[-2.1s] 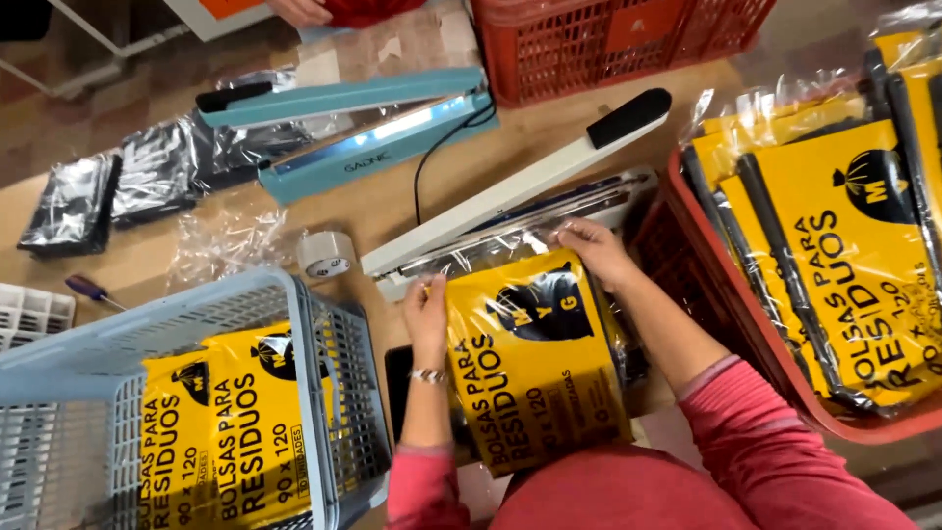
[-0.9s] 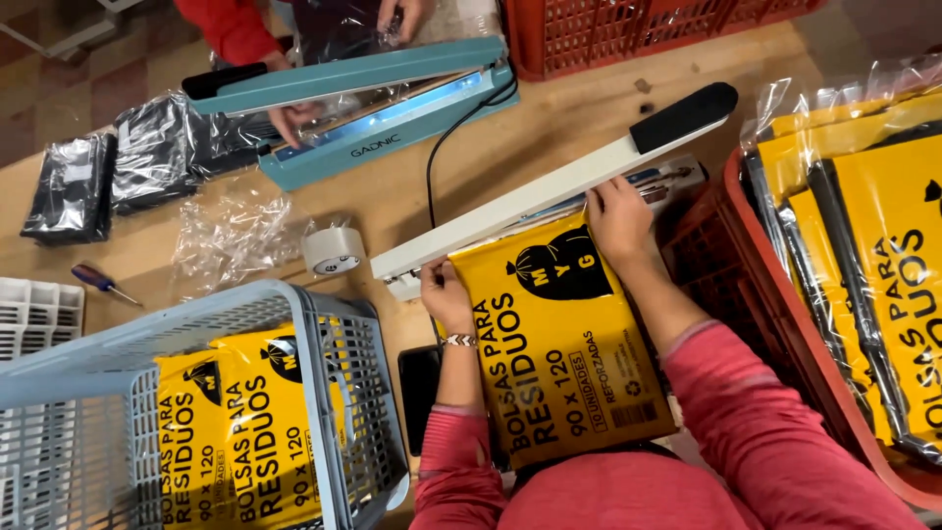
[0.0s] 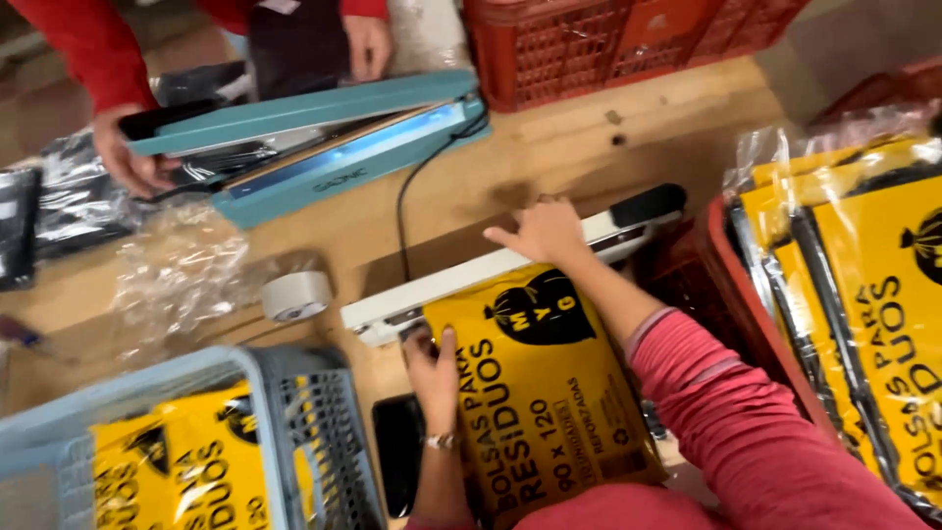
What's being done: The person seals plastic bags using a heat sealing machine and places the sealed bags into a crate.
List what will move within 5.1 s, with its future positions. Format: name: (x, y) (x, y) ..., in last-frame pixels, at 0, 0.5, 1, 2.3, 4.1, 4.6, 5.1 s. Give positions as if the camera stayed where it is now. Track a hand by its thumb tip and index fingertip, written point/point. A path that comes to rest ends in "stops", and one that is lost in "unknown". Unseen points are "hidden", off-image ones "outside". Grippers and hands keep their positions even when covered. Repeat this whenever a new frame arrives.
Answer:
white heat sealer with black handle: (512, 268) (502, 272) (499, 272) (516, 277) (587, 351) stops
yellow pack of trash bags: (537, 390) (529, 387) (524, 380) (524, 397) outside hidden hidden
left hand: (448, 331)/(430, 335) (459, 335)/(443, 346) (456, 331)/(442, 346) (466, 348)/(449, 358) outside unknown
right hand: (491, 232)/(519, 225) (481, 244)/(514, 233) (477, 243)/(515, 238) (493, 248)/(530, 250) unknown

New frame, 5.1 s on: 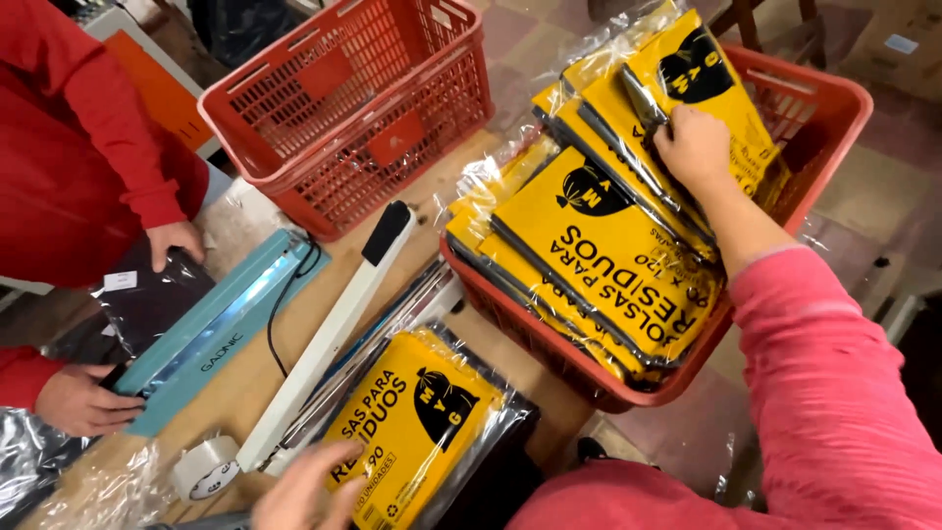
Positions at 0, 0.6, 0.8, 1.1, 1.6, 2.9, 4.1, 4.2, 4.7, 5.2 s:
white heat sealer with black handle: (341, 346) (341, 346) (341, 346) (341, 346) (341, 346) (341, 346) (341, 346) (306, 361) (373, 367) (371, 366)
yellow pack of trash bags: (704, 110) (506, 279) (419, 316) (352, 454) (481, 454) (467, 457) (456, 441) (474, 437) (466, 446) (448, 444)
left hand: (399, 468)/(394, 428) (437, 267)/(418, 251) (365, 356)/(328, 335) (238, 514)/(229, 510) (373, 429)/(374, 427) (370, 421)/(382, 418) (358, 425)/(355, 424) (360, 426)/(354, 429) (355, 435)/(351, 445) (393, 455)/(381, 463)
right hand: (656, 132)/(675, 132) (478, 264)/(488, 208) (420, 228)/(407, 150) (362, 353)/(351, 322) (477, 359)/(478, 349) (448, 347)/(455, 355) (397, 325)/(405, 323) (357, 322)/(366, 317) (380, 320)/(414, 315) (378, 333)/(418, 321)

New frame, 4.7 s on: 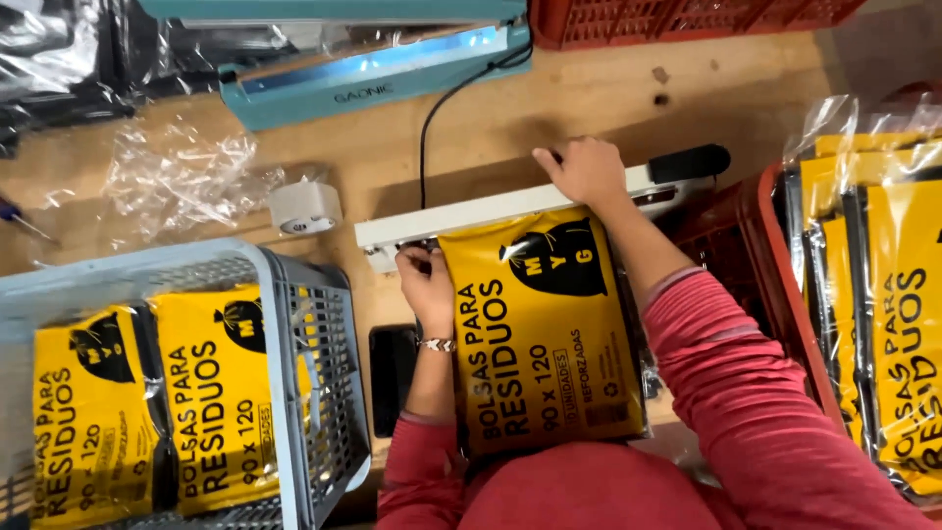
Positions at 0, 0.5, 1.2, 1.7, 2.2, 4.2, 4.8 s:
white heat sealer with black handle: (537, 211) (529, 212) (532, 211) (537, 208) (542, 197) (580, 195) (580, 195)
yellow pack of trash bags: (542, 331) (537, 327) (536, 328) (533, 329) (539, 329) hidden (247, 425)
yellow pack of trash bags: hidden hidden hidden hidden hidden outside (940, 339)
left hand: (435, 249)/(426, 255) (476, 298)/(449, 292) (477, 299)/(439, 294) (479, 310)/(445, 300) (481, 318)/(459, 317) (405, 343)/(411, 305) (744, 221)/(702, 144)
right hand: (539, 149)/(567, 166) (522, 161)/(563, 175) (526, 160)/(560, 169) (526, 160)/(563, 174) (530, 148)/(556, 153) outside (778, 385)/(793, 338)

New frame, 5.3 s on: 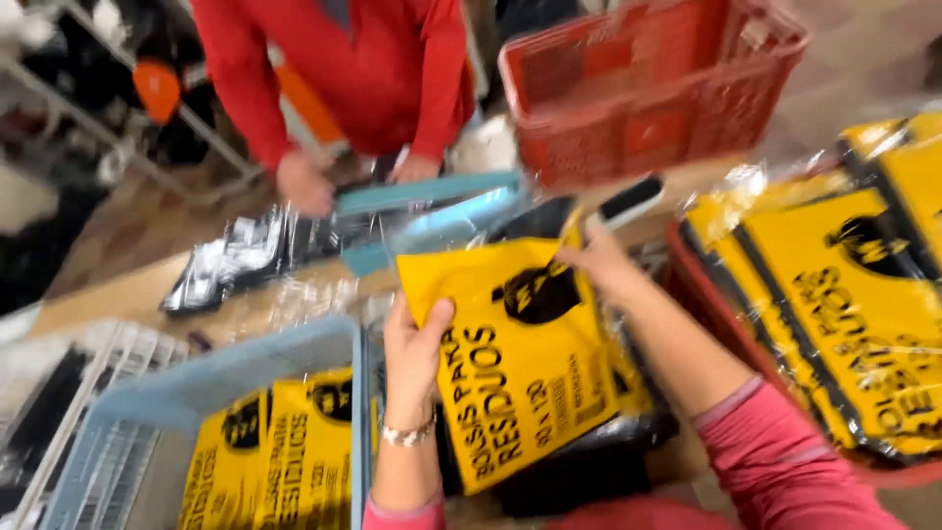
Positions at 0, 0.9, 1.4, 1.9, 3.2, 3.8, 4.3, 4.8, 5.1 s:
white heat sealer with black handle: (611, 213) (611, 213) (611, 213) (611, 213) (611, 213) (611, 213) (552, 306) stops
yellow pack of trash bags: (515, 353) (575, 398) (581, 407) (580, 413) (581, 407) (583, 416) (575, 415) (564, 401) (562, 398)
left hand: (447, 303)/(433, 279) (487, 337)/(492, 339) (527, 338)/(511, 324) (610, 395)/(594, 353) (489, 346)/(490, 349) (487, 348)/(489, 352) (484, 346)/(486, 351) (509, 365)/(497, 374) (510, 365)/(498, 372)
right hand: (552, 249)/(553, 226) (613, 294)/(609, 295) (598, 297)/(596, 290) (617, 293)/(622, 292) (610, 298)/(610, 293) (547, 248)/(556, 246) (547, 272)/(574, 278) (540, 291)/(574, 289) (538, 291)/(573, 289)

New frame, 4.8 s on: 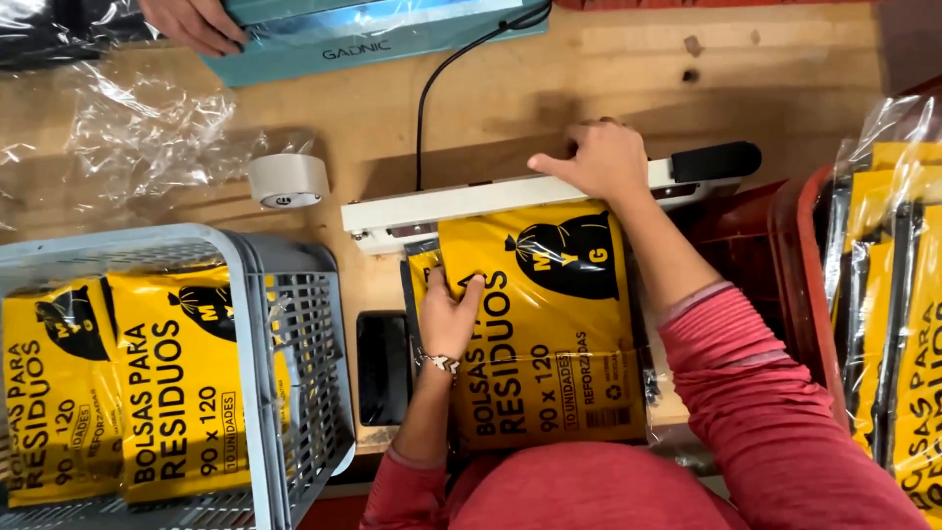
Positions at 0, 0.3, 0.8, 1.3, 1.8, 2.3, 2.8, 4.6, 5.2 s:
white heat sealer with black handle: (545, 199) (543, 196) (542, 198) (545, 197) (558, 189) (574, 231) (732, 348) stops
yellow pack of trash bags: (542, 327) (541, 326) (543, 328) (545, 325) (552, 299) (551, 291) (457, 289) hidden hidden
left hand: (476, 275)/(457, 275) (477, 276)/(457, 273) (480, 280)/(459, 275) (479, 289)/(449, 278) (481, 301)/(459, 286) (478, 333)/(469, 313) outside (369, 309)/(367, 287) outside
right hand: (532, 164)/(579, 161) (530, 164)/(578, 162) (530, 165)/(577, 162) (529, 161)/(576, 162) (539, 145)/(578, 147) (520, 209)/(521, 184) (437, 413)/(466, 340) outside outside

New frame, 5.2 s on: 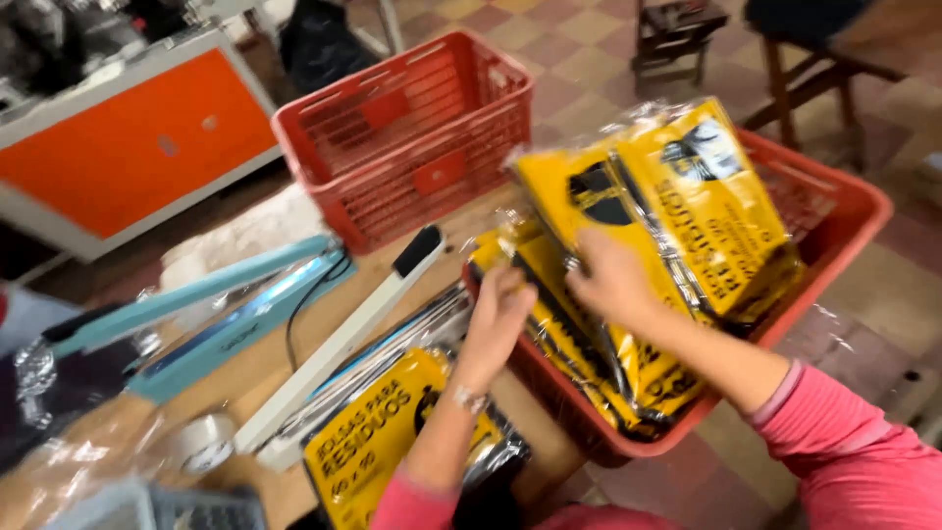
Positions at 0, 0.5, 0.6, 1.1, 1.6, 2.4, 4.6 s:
white heat sealer with black handle: (353, 353) (353, 353) (353, 353) (353, 353) (353, 353) (353, 353) (351, 377)
yellow pack of trash bags: (611, 258) (431, 332) (398, 350) (415, 460) (454, 481) (461, 460) (457, 438)
left hand: (533, 288)/(508, 268) (359, 362)/(335, 340) (325, 397)/(294, 374) (239, 461)/(260, 460) (320, 416)/(339, 428) (336, 425)/(337, 426) unknown
right hand: (570, 275)/(580, 250) (416, 238)/(425, 188) (377, 274)/(358, 233) (428, 392)/(421, 372) (443, 335)/(444, 336) (440, 325)/(442, 327) (387, 330)/(411, 325)

